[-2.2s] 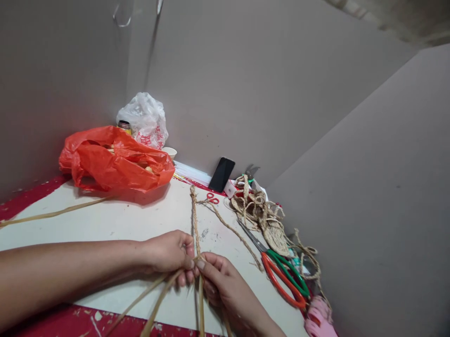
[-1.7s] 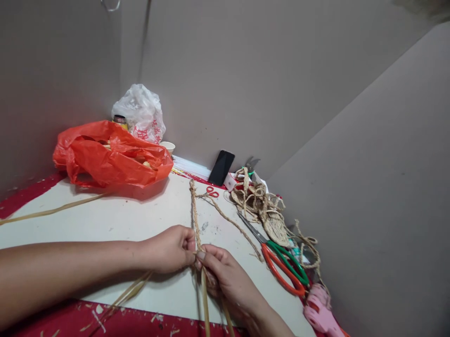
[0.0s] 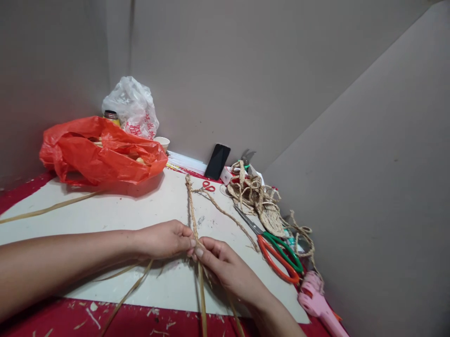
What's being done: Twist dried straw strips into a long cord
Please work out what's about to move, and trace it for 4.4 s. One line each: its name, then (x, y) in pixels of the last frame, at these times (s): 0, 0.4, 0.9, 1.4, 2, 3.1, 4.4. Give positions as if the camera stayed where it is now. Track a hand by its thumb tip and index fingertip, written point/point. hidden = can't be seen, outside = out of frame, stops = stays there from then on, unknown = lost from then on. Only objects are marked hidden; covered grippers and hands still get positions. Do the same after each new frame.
left hand: (200, 246)/(192, 257) (193, 247)/(187, 257) (194, 249)/(187, 258) (199, 240)/(190, 251) (198, 245)/(189, 255) (193, 246)/(192, 259) (195, 263)/(195, 260)
right hand: (193, 248)/(190, 258) (195, 254)/(198, 268) (182, 259)/(178, 280) (186, 284)/(192, 307) (189, 250)/(189, 263) (196, 243)/(201, 258) (192, 246)/(201, 260)

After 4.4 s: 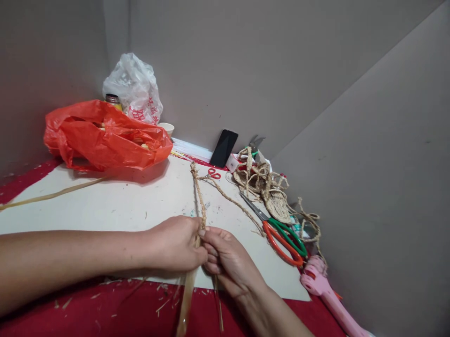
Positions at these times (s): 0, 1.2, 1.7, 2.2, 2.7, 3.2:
left hand: (202, 245)/(202, 242) (201, 230)/(195, 240) (200, 236)/(193, 249) (198, 236)/(191, 246) (204, 238)/(196, 252) (211, 237)/(203, 246)
right hand: (198, 229)/(208, 242) (204, 235)/(207, 244) (199, 238)/(194, 250) (205, 240)/(212, 257) (192, 247)/(187, 267) (227, 236)/(219, 234)

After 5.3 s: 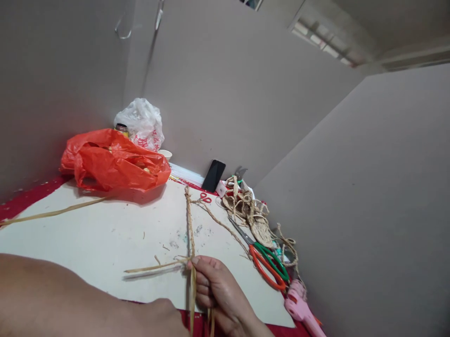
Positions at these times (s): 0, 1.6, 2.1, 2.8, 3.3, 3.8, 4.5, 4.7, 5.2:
long dried straw strip: (53, 213) (53, 213) (53, 213) (53, 213) (53, 213) (106, 201) (100, 271) (111, 269) (138, 297)
left hand: outside (197, 261)/(191, 271) (201, 266)/(193, 270) (199, 265)/(194, 269) (148, 237)/(136, 247) (109, 198)/(103, 201) (171, 230)/(155, 231) (179, 241)/(165, 241) (198, 268)/(191, 268)
right hand: (191, 257)/(191, 269) (182, 275)/(183, 295) (206, 253)/(196, 258) (197, 254)/(201, 272) (202, 255)/(209, 272) stops

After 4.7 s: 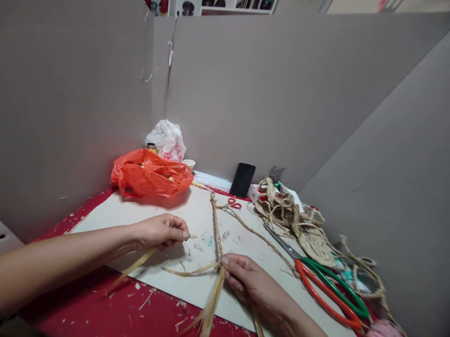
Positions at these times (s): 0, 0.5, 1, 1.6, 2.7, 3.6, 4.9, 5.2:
long dried straw strip: (144, 257) (167, 284) (171, 291) (174, 289) hidden hidden hidden hidden
left hand: (194, 236)/(184, 237) (217, 267)/(210, 267) (218, 262)/(211, 253) (212, 262)/(212, 261) (238, 308)/(254, 263) (218, 260)/(214, 269) (224, 267)/(218, 278) (222, 269)/(216, 279)
right hand: (219, 257)/(229, 274) (221, 255)/(231, 275) (221, 253)/(227, 274) (213, 254)/(217, 279) (220, 264)/(225, 278) (219, 266)/(211, 256) (229, 268)/(219, 268) (228, 273)/(238, 295)

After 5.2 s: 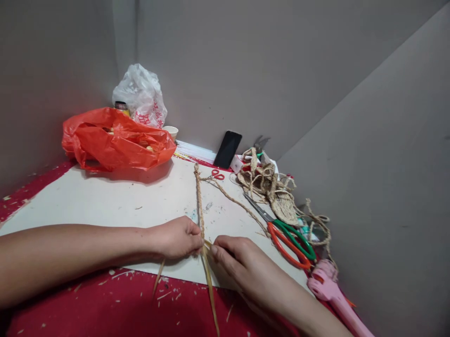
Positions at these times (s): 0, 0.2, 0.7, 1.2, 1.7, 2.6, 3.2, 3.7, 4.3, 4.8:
left hand: (204, 244)/(198, 254) (205, 244)/(197, 257) (208, 247)/(195, 256) (209, 251)/(199, 254) (204, 251)/(196, 253) (197, 265)/(202, 269) (195, 239)/(197, 247) (198, 248)/(198, 263) (202, 248)/(197, 260) (202, 250)/(199, 264)
right hand: (210, 248)/(220, 267) (200, 249)/(201, 269) (192, 254)/(188, 272) (213, 254)/(210, 235) (201, 249)/(199, 260) (194, 244)/(204, 265) (198, 247)/(195, 256) (198, 248)/(197, 262) (201, 251)/(201, 267) (198, 256)/(195, 278)

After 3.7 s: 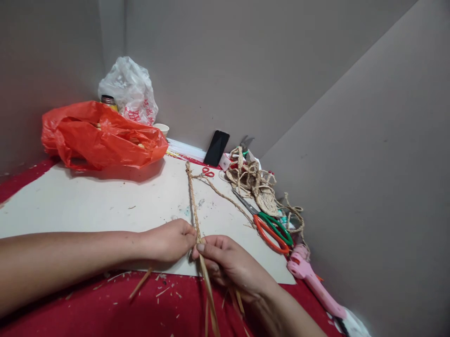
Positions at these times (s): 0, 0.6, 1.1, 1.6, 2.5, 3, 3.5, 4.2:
left hand: (194, 244)/(195, 258) (199, 243)/(195, 255) (199, 246)/(196, 259) (204, 249)/(195, 256) (195, 246)/(190, 259) (181, 274)/(184, 275) (194, 240)/(195, 240) (201, 250)/(195, 264)
right hand: (196, 243)/(195, 257) (197, 246)/(197, 262) (195, 251)/(192, 273) (202, 308)/(208, 329) (198, 240)/(202, 261) (192, 244)/(203, 271) (199, 250)/(199, 261) (198, 250)/(201, 268)

